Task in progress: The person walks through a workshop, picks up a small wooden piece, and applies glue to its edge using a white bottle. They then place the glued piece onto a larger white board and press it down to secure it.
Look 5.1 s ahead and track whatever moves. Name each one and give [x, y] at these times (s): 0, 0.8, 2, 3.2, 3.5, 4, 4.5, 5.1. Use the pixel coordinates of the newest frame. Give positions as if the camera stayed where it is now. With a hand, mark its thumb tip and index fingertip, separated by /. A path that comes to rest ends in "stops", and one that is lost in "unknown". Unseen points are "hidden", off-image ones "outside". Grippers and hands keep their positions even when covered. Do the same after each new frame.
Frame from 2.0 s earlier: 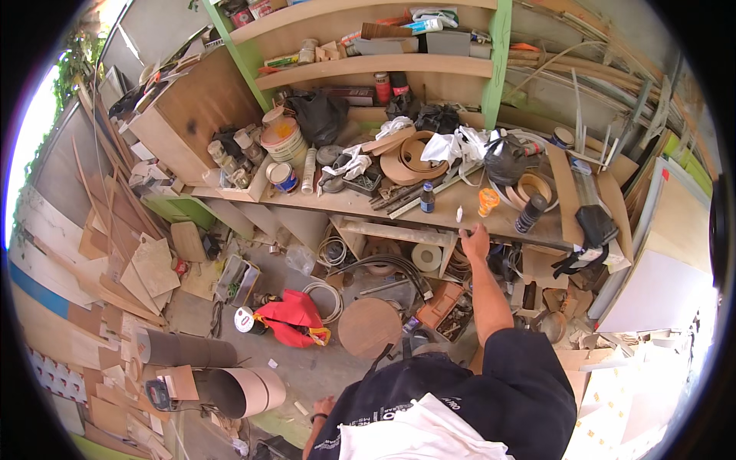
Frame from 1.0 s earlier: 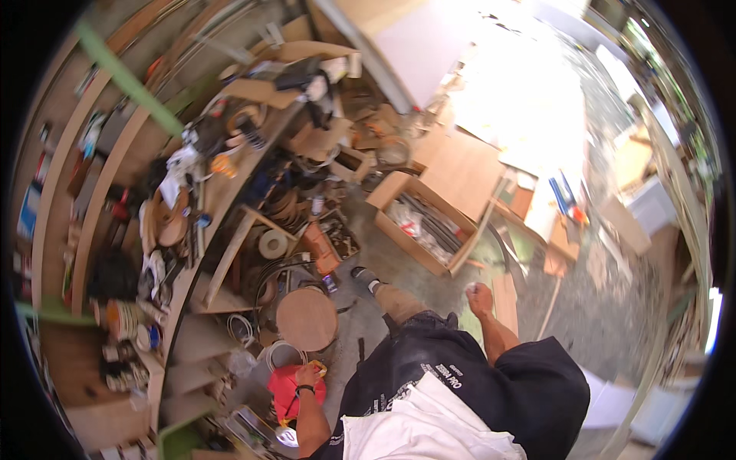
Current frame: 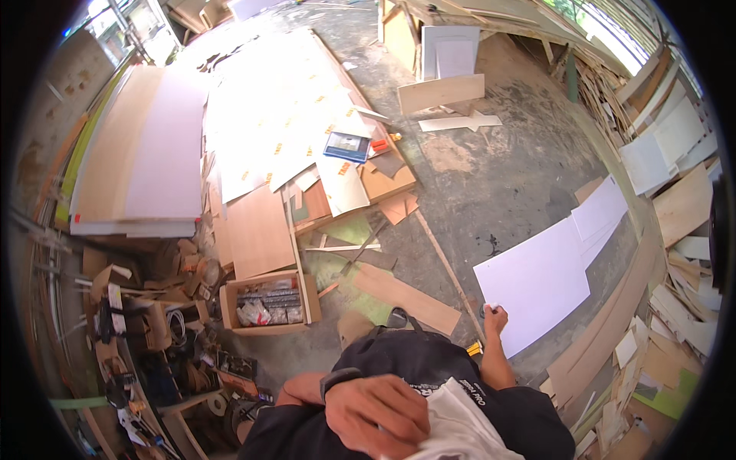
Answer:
small white glue bottle: [492, 308] [524, 198] [424, 34] outside outside outside outside outside
left hand: outside/[407, 452] [469, 8]/[495, 22] [376, 99]/[373, 106] [337, 21]/[335, 24] [335, 24]/[335, 26] outside [305, 1]/[305, 4] outside
right hand: [487, 303]/[491, 308] [521, 197]/[520, 202] [421, 35]/[425, 38] outside outside outside outside outside

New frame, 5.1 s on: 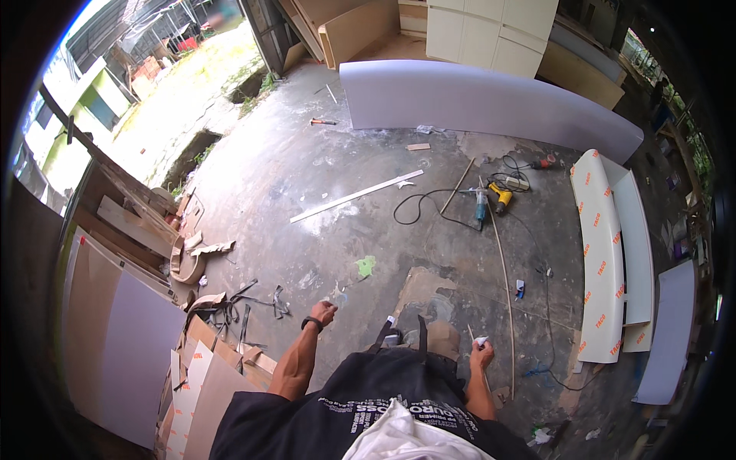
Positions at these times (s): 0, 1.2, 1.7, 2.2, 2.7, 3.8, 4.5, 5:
small white glue bottle: [481, 342] [436, 109] [412, 89] [391, 92] [349, 124] [365, 81] [435, 96] [445, 141]
left hand: [336, 306]/[334, 309] [377, 169]/[377, 178] [382, 148]/[385, 157] [429, 176]/[436, 174] [412, 205]/[420, 209] [364, 95]/[362, 98] [398, 99]/[397, 104] [417, 145]/[417, 141]
right hand: [474, 341]/[479, 342] [433, 115]/[437, 115] [410, 96]/[412, 95] [392, 99]/[392, 99] [351, 133]/[351, 132] [368, 94]/[367, 92] [434, 108]/[438, 111] [443, 151]/[445, 151]

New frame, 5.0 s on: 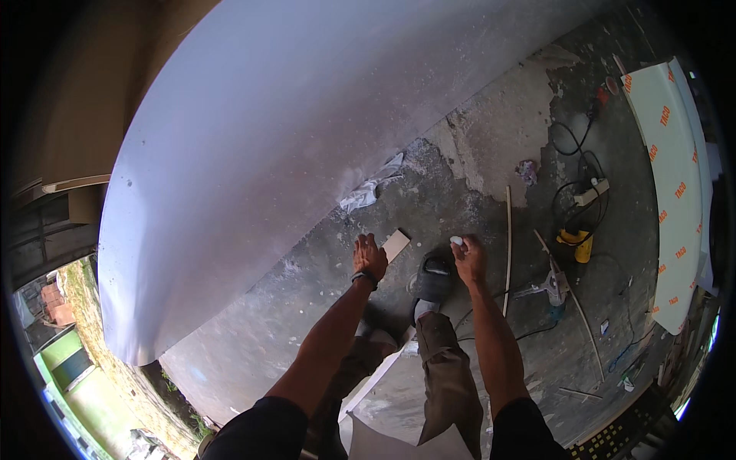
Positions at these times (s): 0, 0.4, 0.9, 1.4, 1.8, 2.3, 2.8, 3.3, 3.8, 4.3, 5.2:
small white glue bottle: [458, 242] [438, 224] [443, 223] [443, 223] [443, 223] [443, 223] [443, 223] [443, 223] [443, 223] hidden hidden
small flat wooden piece: [392, 247] [392, 247] [392, 247] [388, 254] [360, 266] [348, 267] [338, 276] [114, 313] [115, 256] [54, 251] [58, 252]
crumpled white rag: [363, 194] [369, 194] [338, 260] [337, 254] [337, 254] [337, 254] [337, 254] [337, 254] hidden hidden hidden
left hand: [380, 251]/[370, 234] [356, 215]/[356, 205] [336, 283]/[319, 268] [384, 276]/[371, 256] [367, 289]/[349, 273] [361, 286]/[341, 280] [355, 296]/[340, 286] [165, 338]/[144, 310] [157, 286]/[130, 254] [86, 270]/[92, 292] [84, 317]/[103, 282]
right hand: [453, 244]/[457, 239] [435, 230]/[439, 219] [408, 255]/[415, 243] [401, 159]/[420, 137] [384, 188]/[388, 163] [380, 179]/[382, 168] [389, 213]/[388, 208] [462, 291]/[459, 292] [174, 102]/[173, 102] [106, 187]/[110, 180] [105, 181]/[105, 176]

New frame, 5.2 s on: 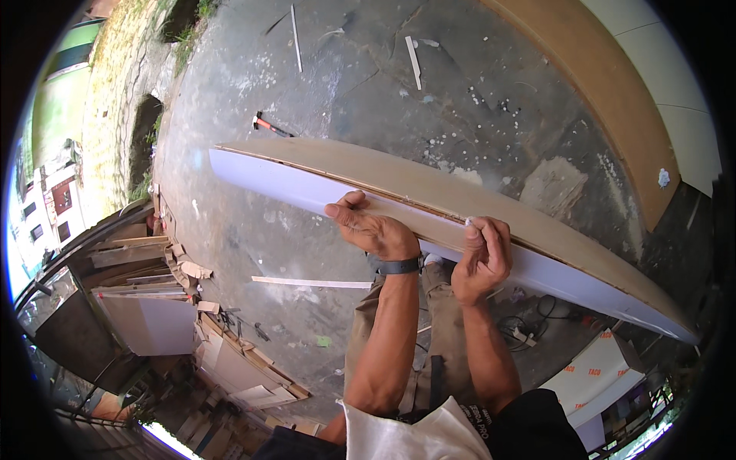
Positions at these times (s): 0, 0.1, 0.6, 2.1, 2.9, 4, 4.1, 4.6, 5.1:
small flat wooden piece: [412, 223] [413, 222] [418, 217] [426, 221] [428, 217] [431, 223] stops
left hand: [324, 213]/[362, 198] [331, 207]/[365, 196] [346, 179]/[375, 174] [367, 200]/[374, 191] [371, 198]/[371, 193] stops
right hand: [472, 225]/[474, 218] [472, 224]/[474, 217] [469, 212]/[470, 207] [473, 215]/[472, 212] [439, 215]/[436, 210] [451, 218]/[449, 210] [451, 218]/[449, 209] [453, 217]/[435, 208] [447, 217]/[437, 209]

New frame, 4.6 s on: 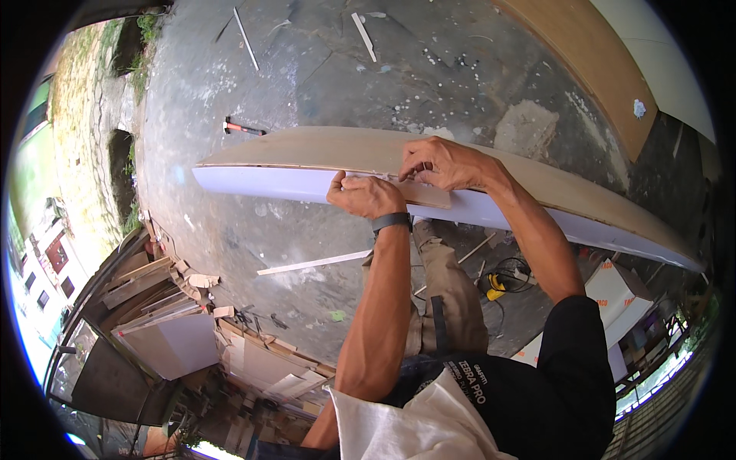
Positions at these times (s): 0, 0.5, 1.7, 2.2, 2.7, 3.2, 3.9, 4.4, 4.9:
right hand: [421, 181]/[404, 176] [416, 182]/[406, 176] [395, 178]/[380, 175] [425, 182]/[415, 180] [442, 183]/[432, 181] [433, 183]/[423, 172] [421, 180]/[416, 172] [420, 182]/[418, 171] [415, 177]/[418, 170]

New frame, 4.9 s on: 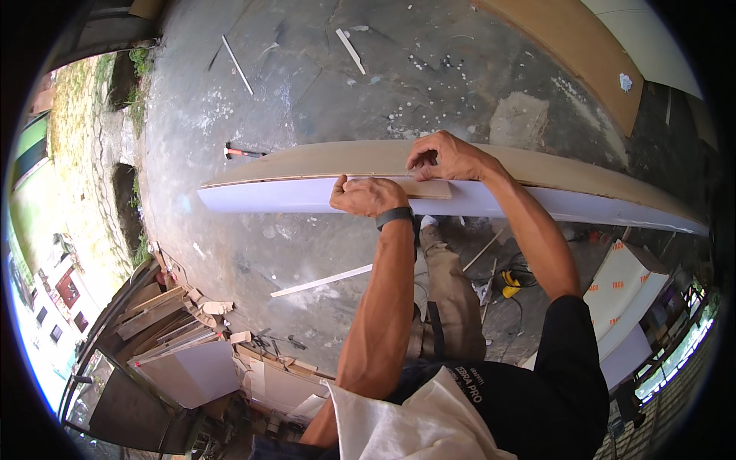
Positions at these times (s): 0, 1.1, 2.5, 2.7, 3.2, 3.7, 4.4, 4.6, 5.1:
small white glue bottle: hidden [463, 220] [463, 220] [463, 220] [463, 220] [459, 221] [517, 252] [557, 245] [459, 161]
small flat wooden piece: [401, 187] [408, 187] [391, 183] [381, 181] [317, 172] [333, 173] [356, 174] [391, 179] [401, 176]
left hand: [342, 182]/[343, 175] [348, 181]/[351, 172] [339, 172]/[334, 176] [334, 168]/[337, 172] [302, 181]/[288, 175] [278, 164]/[275, 152] [326, 170]/[319, 171] [337, 170]/[340, 170] [341, 171]/[336, 171]
right hand: [413, 176]/[415, 169] [391, 177]/[401, 163] [516, 157]/[513, 146] [543, 233]/[545, 226] [461, 242]/[474, 235] [450, 225]/[460, 220] [511, 251]/[515, 247] [553, 248]/[557, 238] [457, 163]/[452, 148]

